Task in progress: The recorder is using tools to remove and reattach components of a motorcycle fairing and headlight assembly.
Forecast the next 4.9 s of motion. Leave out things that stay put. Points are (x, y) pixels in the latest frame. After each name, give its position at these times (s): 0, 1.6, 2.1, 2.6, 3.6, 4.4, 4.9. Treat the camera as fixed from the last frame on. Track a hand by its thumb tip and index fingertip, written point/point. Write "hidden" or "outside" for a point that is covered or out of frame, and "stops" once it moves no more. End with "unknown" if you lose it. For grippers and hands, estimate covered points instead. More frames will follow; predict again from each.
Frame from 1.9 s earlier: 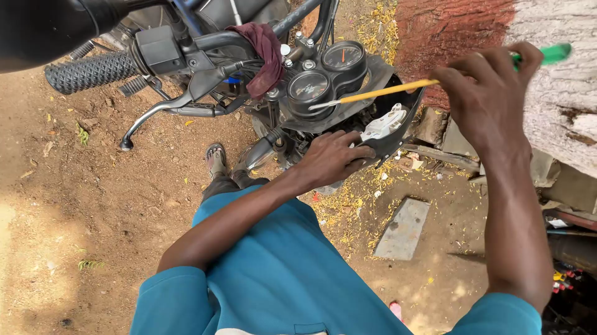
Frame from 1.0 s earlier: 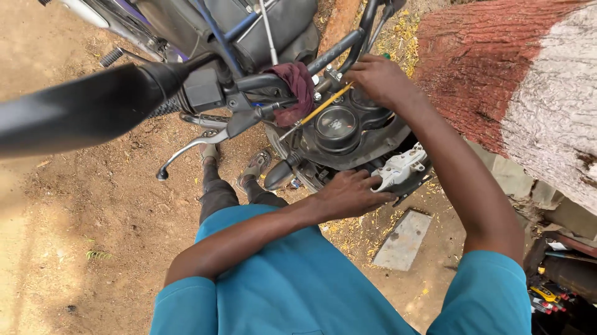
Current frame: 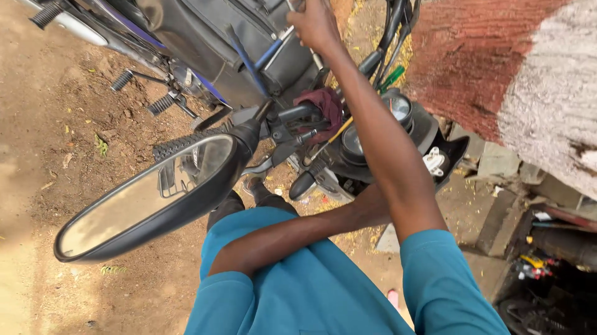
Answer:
metal T-handle socket wrench: (308, 39) (308, 246) (301, 202) (330, 200) (338, 197) (328, 191) (332, 194)
right hand: (291, 15)/(300, 15) (357, 265)/(348, 260) (312, 217)/(307, 221) (307, 178)/(321, 171) (308, 168)/(333, 164) (311, 163)/(323, 166) (316, 161)/(325, 164)

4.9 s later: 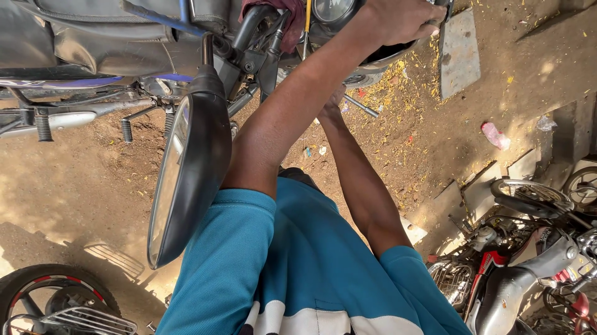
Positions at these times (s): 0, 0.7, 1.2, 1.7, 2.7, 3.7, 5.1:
metal T-handle socket wrench: (349, 99) (325, 138) (298, 140) (305, 129) (317, 110) (308, 130) hidden
left hand: (434, 29)/(437, 15) (429, 34)/(432, 19) (424, 35)/(424, 23) (428, 30)/(430, 17) (422, 30)/(426, 17) (414, 30)/(422, 15) (397, 4)/outside
right hand: (303, 78)/(315, 73) (345, 149)/(338, 159) (283, 161)/(287, 158) (277, 130)/(288, 130) (277, 125)/(286, 119) (290, 105)/(272, 99) (257, 115)/(266, 107)

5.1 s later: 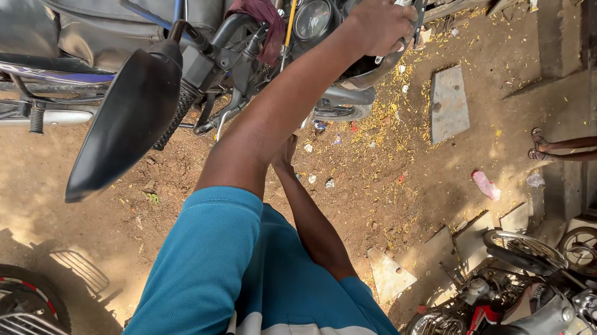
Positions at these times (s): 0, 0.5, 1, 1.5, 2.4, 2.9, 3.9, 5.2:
metal T-handle socket wrench: hidden (293, 154) (335, 179) (386, 147) (286, 135) (299, 147) (306, 157) (307, 128)
right hand: (262, 136)/(272, 130) (291, 166)/(294, 156) (327, 196)/(328, 188) (365, 166)/(369, 157) (317, 156)/(306, 150) (315, 143)/(302, 141) (296, 148)/(294, 135) (330, 140)/(330, 133)

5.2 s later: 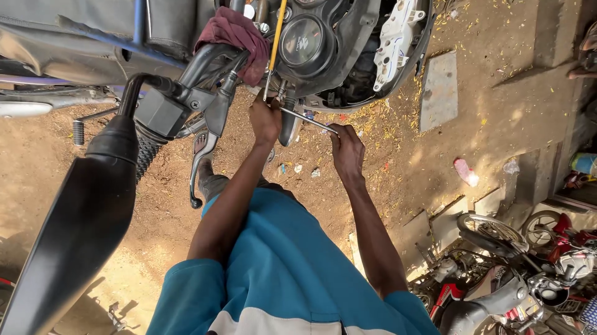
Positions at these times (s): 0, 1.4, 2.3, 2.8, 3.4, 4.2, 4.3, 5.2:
metal T-handle socket wrench: (306, 119) (317, 127) (307, 123) (307, 122) (312, 128) (304, 126) (302, 125) (291, 105)
left hand: (273, 101)/(274, 93) (285, 102)/(282, 91) (288, 102)/(287, 97) (289, 101)/(281, 93) (289, 97)/(289, 95) (294, 97)/(292, 97) (295, 95)/(290, 99) (301, 97)/(299, 96)
right hand: (331, 134)/(331, 126) (337, 141)/(339, 135) (324, 136)/(326, 132) (322, 132)/(324, 127) (334, 150)/(336, 143) (316, 144)/(318, 139) (307, 140)/(308, 136) (284, 142)/(284, 137)

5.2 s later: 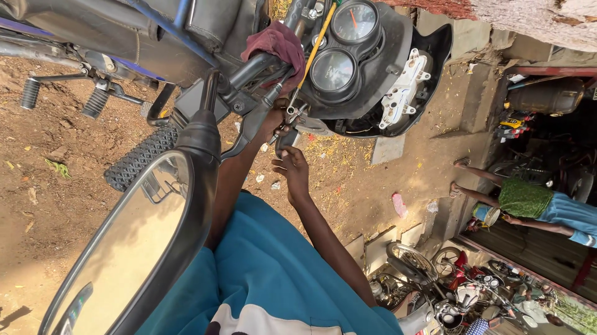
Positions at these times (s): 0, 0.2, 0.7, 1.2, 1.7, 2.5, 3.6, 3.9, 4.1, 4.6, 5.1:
metal T-handle socket wrench: (290, 116) (289, 119) (302, 128) (296, 110) (291, 103) (311, 145) (307, 139) (310, 141) (310, 141) (313, 144) (296, 119)
left hand: (296, 110)/(294, 108) (297, 109)/(293, 107) (287, 119)/(292, 111) (293, 120)/(293, 107) (296, 114)/(292, 111) (289, 133)/(304, 122) (302, 112)/(300, 109) (300, 110)/(301, 105) (301, 110)/(302, 104) (305, 111)/(306, 109) (302, 108)/(303, 109)
right hand: (284, 152)/(284, 147) (273, 143)/(270, 138) (272, 139)/(272, 127) (285, 131)/(274, 129) (280, 144)/(276, 134) (320, 162)/(321, 152) (310, 150)/(308, 144) (319, 160)/(320, 154) (321, 163)/(322, 157) (329, 167)/(332, 160) (298, 132)/(293, 122)

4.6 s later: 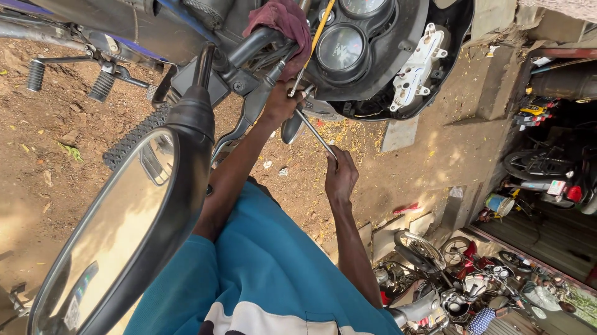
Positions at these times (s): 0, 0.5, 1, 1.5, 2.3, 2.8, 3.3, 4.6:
metal T-handle socket wrench: (312, 129) (294, 102) (307, 130) (307, 121) (310, 128) (310, 132) (296, 106) (309, 120)
left hand: (304, 94)/(305, 92) (302, 91)/(303, 92) (299, 96)/(300, 88) (301, 90)/(299, 82) (304, 94)/(298, 83) (305, 95)/(301, 85) (306, 89)/(308, 91) (304, 90)/(302, 80)
right hand: (329, 154)/(331, 146) (294, 116)/(289, 104) (324, 154)/(325, 147) (320, 137)/(320, 130) (322, 146)/(322, 140) (324, 152)/(323, 145) (306, 124)/(306, 114) (316, 130)/(316, 123)

